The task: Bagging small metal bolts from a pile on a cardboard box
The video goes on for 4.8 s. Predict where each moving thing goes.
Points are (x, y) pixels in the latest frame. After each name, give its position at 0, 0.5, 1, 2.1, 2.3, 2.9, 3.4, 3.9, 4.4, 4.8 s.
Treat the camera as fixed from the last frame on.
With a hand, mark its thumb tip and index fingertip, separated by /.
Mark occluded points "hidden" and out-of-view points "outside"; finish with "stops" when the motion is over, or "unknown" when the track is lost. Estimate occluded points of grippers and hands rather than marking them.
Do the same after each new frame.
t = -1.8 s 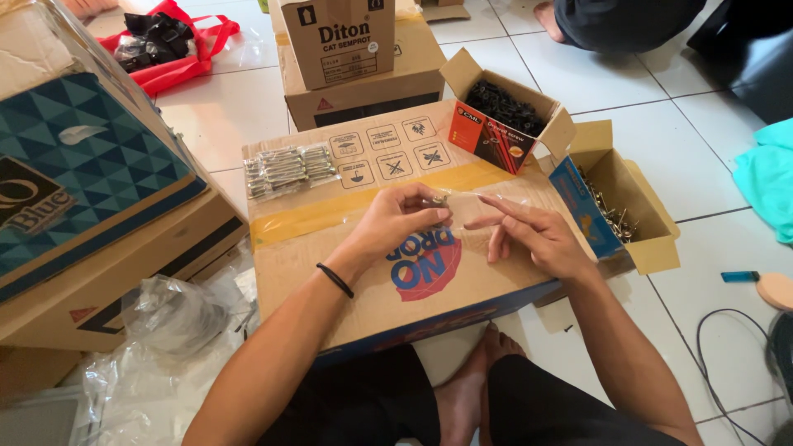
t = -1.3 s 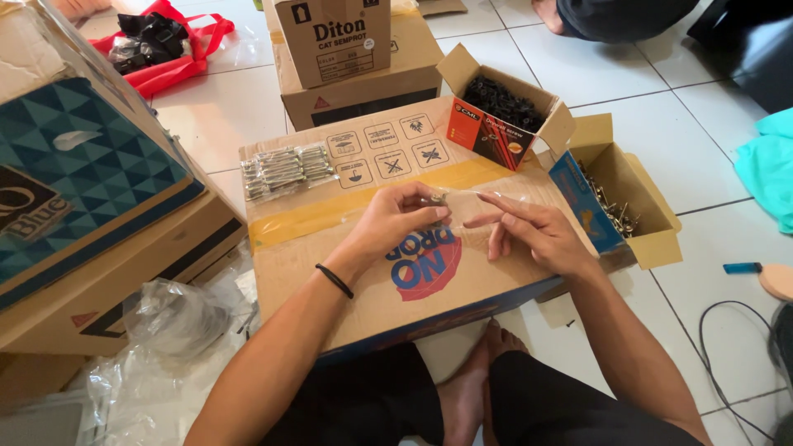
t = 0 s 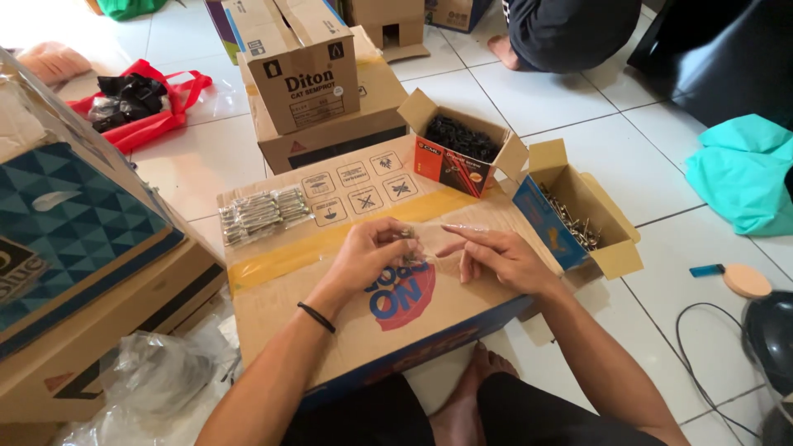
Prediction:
small metal bolt: hidden hidden hidden hidden hidden hidden hidden (565, 211) (574, 195) (492, 238)
right hand: (467, 245)/(439, 226) (466, 247)/(440, 226) (469, 247)/(442, 228) (470, 247)/(444, 228) (469, 247)/(443, 228) (563, 223)/(570, 225) (561, 231)/(566, 233) (565, 217)/(573, 215) (568, 197)/(577, 191) (497, 237)/(502, 231)

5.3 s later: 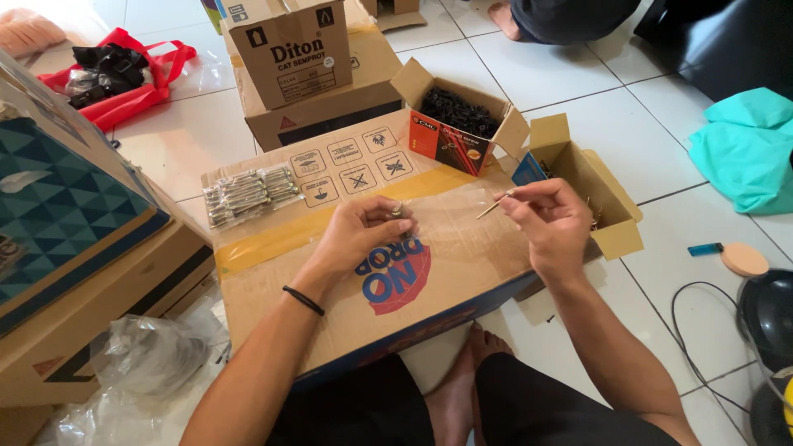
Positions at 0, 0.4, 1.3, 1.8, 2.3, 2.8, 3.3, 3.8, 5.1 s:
clear plastic bag with bolts: (432, 214) (436, 216) (435, 226) (435, 228) (430, 230) (431, 232) (427, 232) (436, 234) (440, 227)
small metal bolt: (493, 206) (477, 216) (431, 234) (420, 225) hidden hidden hidden hidden hidden
left hand: (410, 225)/(405, 210) (411, 226)/(405, 211) (418, 234)/(411, 218) (423, 237)/(414, 219) (412, 235)/(418, 222) (418, 232)/(421, 225) (417, 231)/(418, 221) (422, 240)/(422, 223) (429, 235)/(427, 219)
right hand: (501, 198)/(517, 190) (481, 205)/(490, 194) (447, 237)/(442, 220) (451, 252)/(437, 226) (453, 243)/(427, 231) (463, 239)/(438, 225) (465, 234)/(443, 219) (471, 232)/(452, 218) (454, 241)/(460, 233)

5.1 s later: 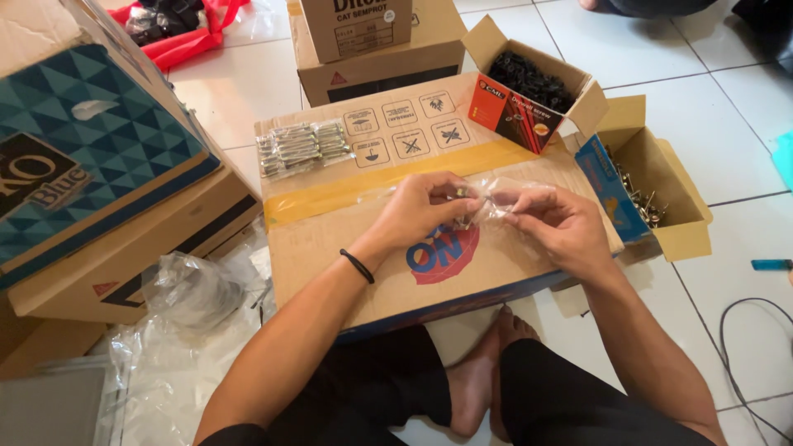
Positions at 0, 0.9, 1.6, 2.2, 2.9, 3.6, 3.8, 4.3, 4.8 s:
right hand: (505, 218)/(513, 210) (514, 220)/(523, 221) (514, 219)/(500, 212) (520, 219)/(505, 214) (529, 210)/(509, 195) (532, 208)/(511, 194) stops

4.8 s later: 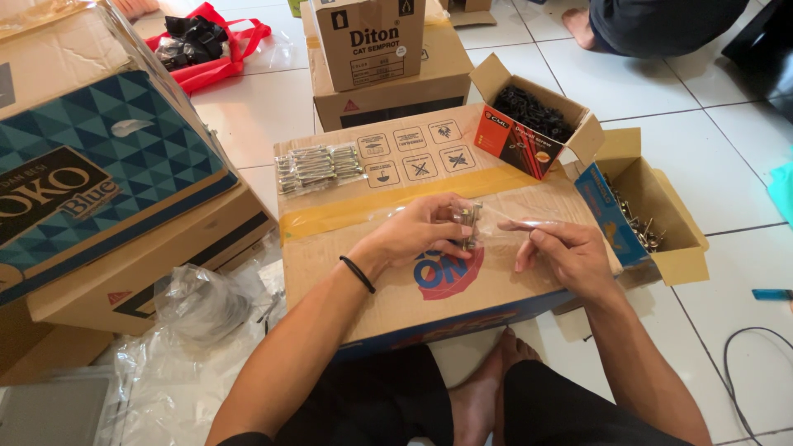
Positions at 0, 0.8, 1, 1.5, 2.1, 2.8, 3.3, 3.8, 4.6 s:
right hand: (533, 232)/(516, 217) (533, 229)/(515, 212) (531, 231)/(507, 217) (531, 232)/(513, 231) (521, 241)/(503, 245) (526, 237)/(508, 243) (526, 234)/(505, 241) (517, 247)/(507, 249) (525, 235)/(514, 240)

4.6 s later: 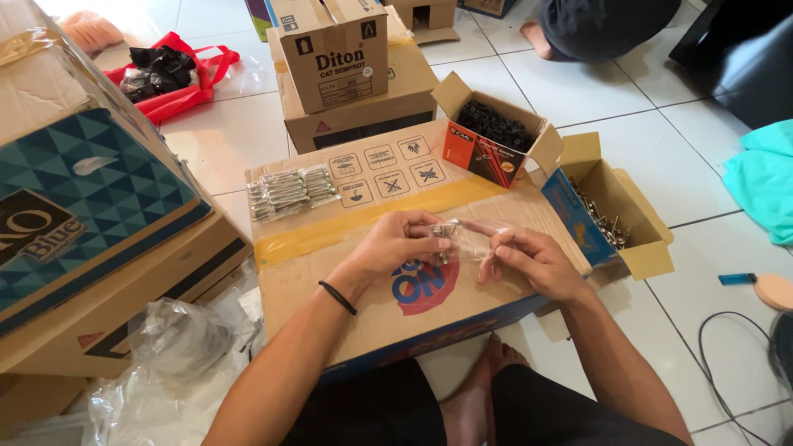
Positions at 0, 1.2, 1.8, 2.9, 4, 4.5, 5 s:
left hand: (449, 246)/(448, 230) (449, 234)/(451, 220) (449, 230)/(449, 223) (452, 247)/(452, 222) (440, 227)/(445, 215) (436, 219)/(446, 217) (433, 218)/(444, 218)
right hand: (498, 249)/(488, 255) (499, 246)/(489, 248) (495, 249)/(485, 256) (496, 254)/(484, 259) (602, 206)/(596, 207) (587, 229)/(581, 219) (596, 231)/(602, 239)

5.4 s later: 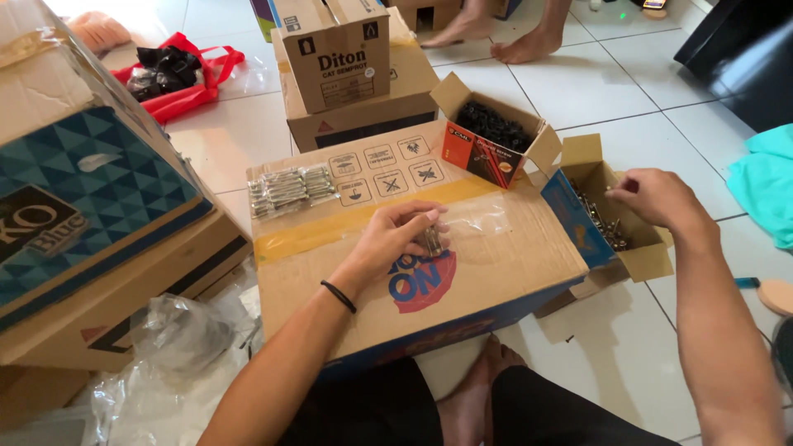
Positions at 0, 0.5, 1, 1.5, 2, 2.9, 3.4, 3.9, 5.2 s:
small metal bolt: (610, 190) (577, 178) (513, 213) (500, 234) (537, 208) (532, 207) (537, 225) (539, 202) (469, 232)
right hand: (612, 194)/(622, 204) (568, 200)/(582, 180) (511, 226)/(521, 205) (500, 225)/(514, 211) (539, 199)/(559, 194) (547, 195)/(545, 189) (554, 231)/(538, 218) (542, 212)/(539, 186) (476, 217)/(473, 211)

